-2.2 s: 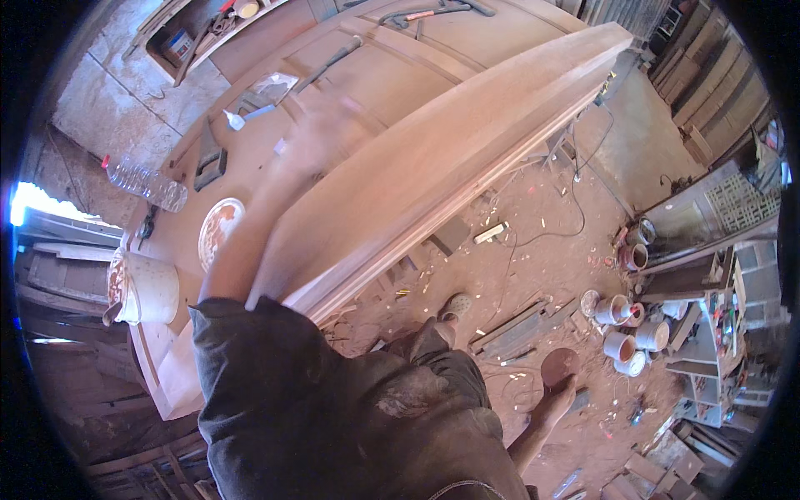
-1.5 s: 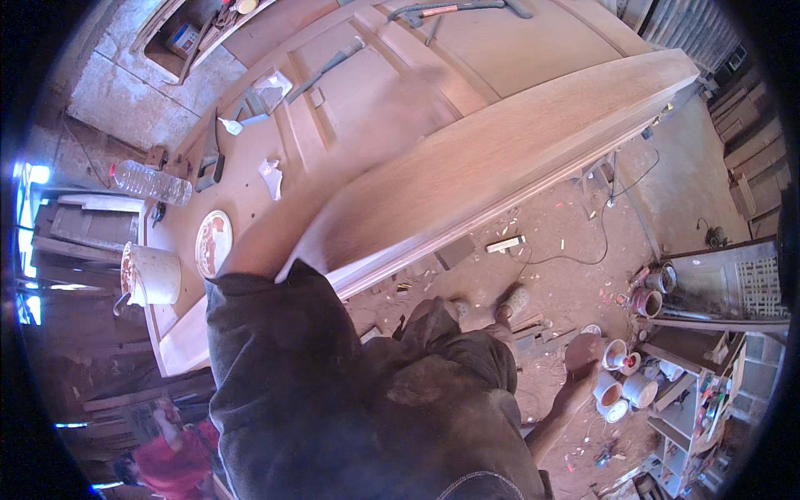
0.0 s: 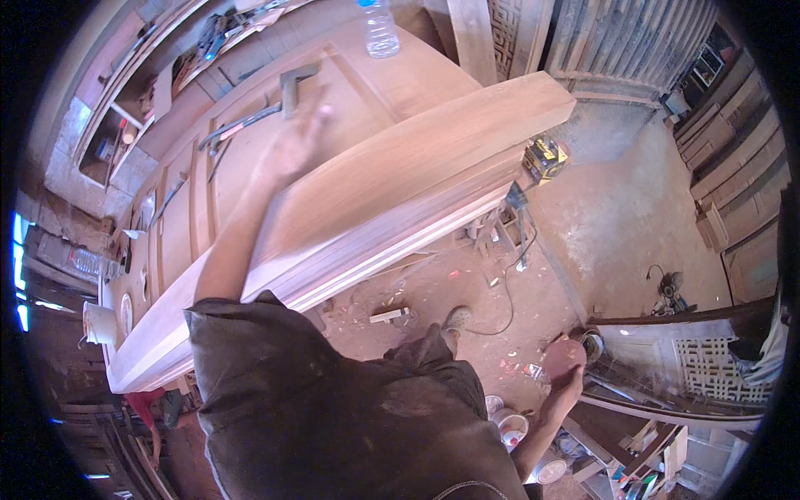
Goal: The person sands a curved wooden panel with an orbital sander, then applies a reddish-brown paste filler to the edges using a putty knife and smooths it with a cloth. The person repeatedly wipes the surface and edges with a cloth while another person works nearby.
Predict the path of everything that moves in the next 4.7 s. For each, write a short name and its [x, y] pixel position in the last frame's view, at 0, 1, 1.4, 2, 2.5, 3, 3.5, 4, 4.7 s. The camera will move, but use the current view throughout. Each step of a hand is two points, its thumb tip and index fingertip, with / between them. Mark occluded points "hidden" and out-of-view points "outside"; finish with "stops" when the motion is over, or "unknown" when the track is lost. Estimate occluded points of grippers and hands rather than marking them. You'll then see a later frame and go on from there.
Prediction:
round reddish-brown sanding disc: [564, 359] [661, 308] [632, 281] [609, 215] [583, 171] [571, 166] [559, 160] [547, 155] [547, 155]
left hand: [337, 124]/[332, 102] [505, 79]/[481, 62] [490, 66]/[460, 57] [476, 124]/[461, 95] [480, 170]/[429, 129] [567, 178]/[527, 167] [577, 147]/[542, 135] [556, 193]/[535, 194] [540, 338]/[531, 340]
right hand: [583, 370]/[577, 357] [671, 312]/[661, 306] [644, 279]/[632, 278] [623, 212]/[614, 217] [595, 166]/[587, 171] [550, 143]/[544, 141] [544, 149]/[545, 142] [547, 97]/[532, 107] [546, 81]/[521, 76]

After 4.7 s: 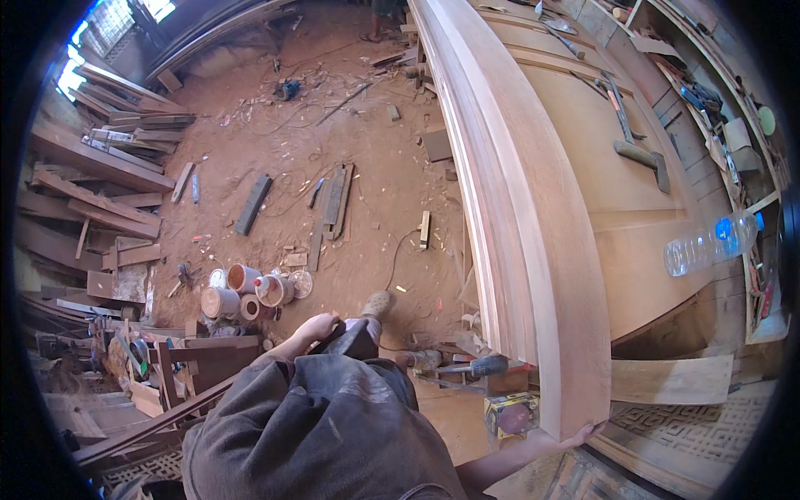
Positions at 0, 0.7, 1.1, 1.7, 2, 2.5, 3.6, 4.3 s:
left hand: [339, 334]/[342, 327] [282, 228]/[283, 232] [267, 238]/[267, 244] [294, 179]/[294, 187] [323, 128]/[324, 134] [331, 117]/[328, 127] [353, 47]/[353, 53] [388, 21]/[386, 27]
right hand: [595, 427]/[611, 404] [537, 244]/[579, 215] [522, 143]/[544, 124] [474, 51]/[485, 41] [457, 30]/[465, 19] [437, 3]/outside outside outside

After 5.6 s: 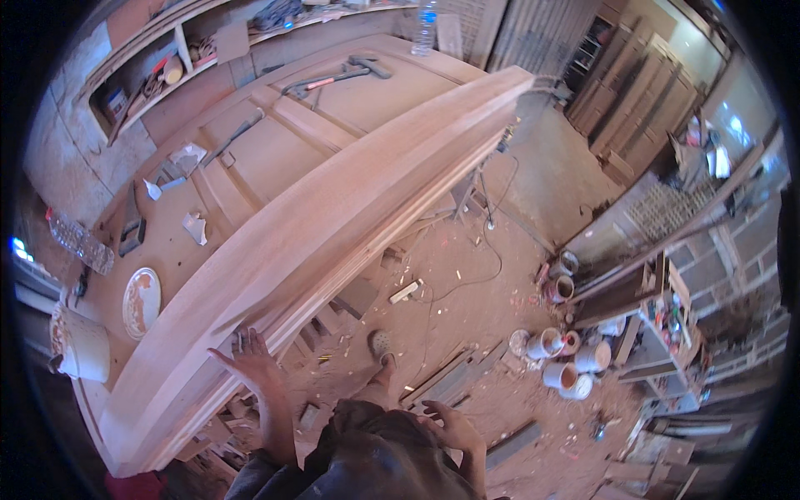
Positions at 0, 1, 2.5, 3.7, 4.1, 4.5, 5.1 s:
long wooden plank: [312, 206] [410, 141] [127, 461] stops
left hand: [207, 352]/[231, 332] [226, 315]/[210, 324] [324, 415]/[330, 417] [374, 414]/[380, 412] [352, 434]/[360, 432] [356, 408]/[365, 406] [351, 413]/[359, 410]
right hand: [423, 419]/[430, 402] [396, 118]/[406, 127] [233, 248]/[220, 234] [188, 314]/[169, 302] [170, 333]/[154, 322] [170, 334]/[159, 324] [187, 304]/[168, 291]

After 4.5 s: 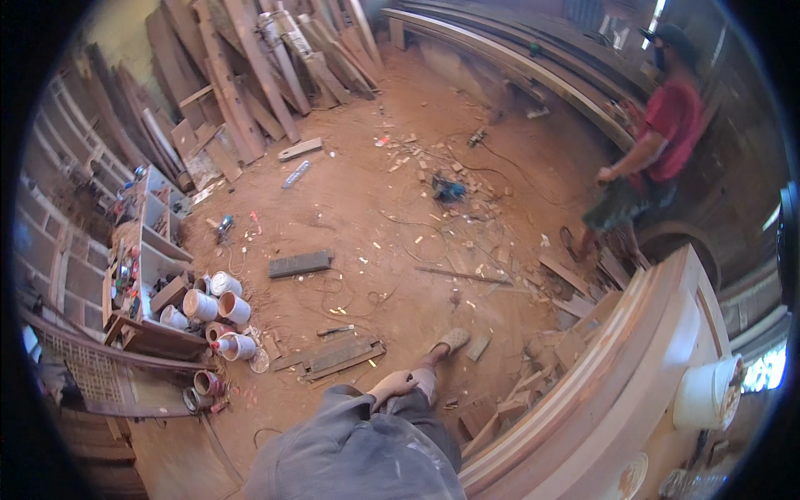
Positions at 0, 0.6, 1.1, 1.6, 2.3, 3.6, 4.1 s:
long wooden plank: [619, 431] [619, 431] [619, 431] [619, 431] [619, 431] outside outside
left hand: [418, 382]/[411, 379] [425, 377]/[418, 376] [583, 412]/[580, 413] [536, 401]/[532, 401] [537, 418]/[533, 422] [607, 395]/[625, 386] [614, 397]/[602, 397]

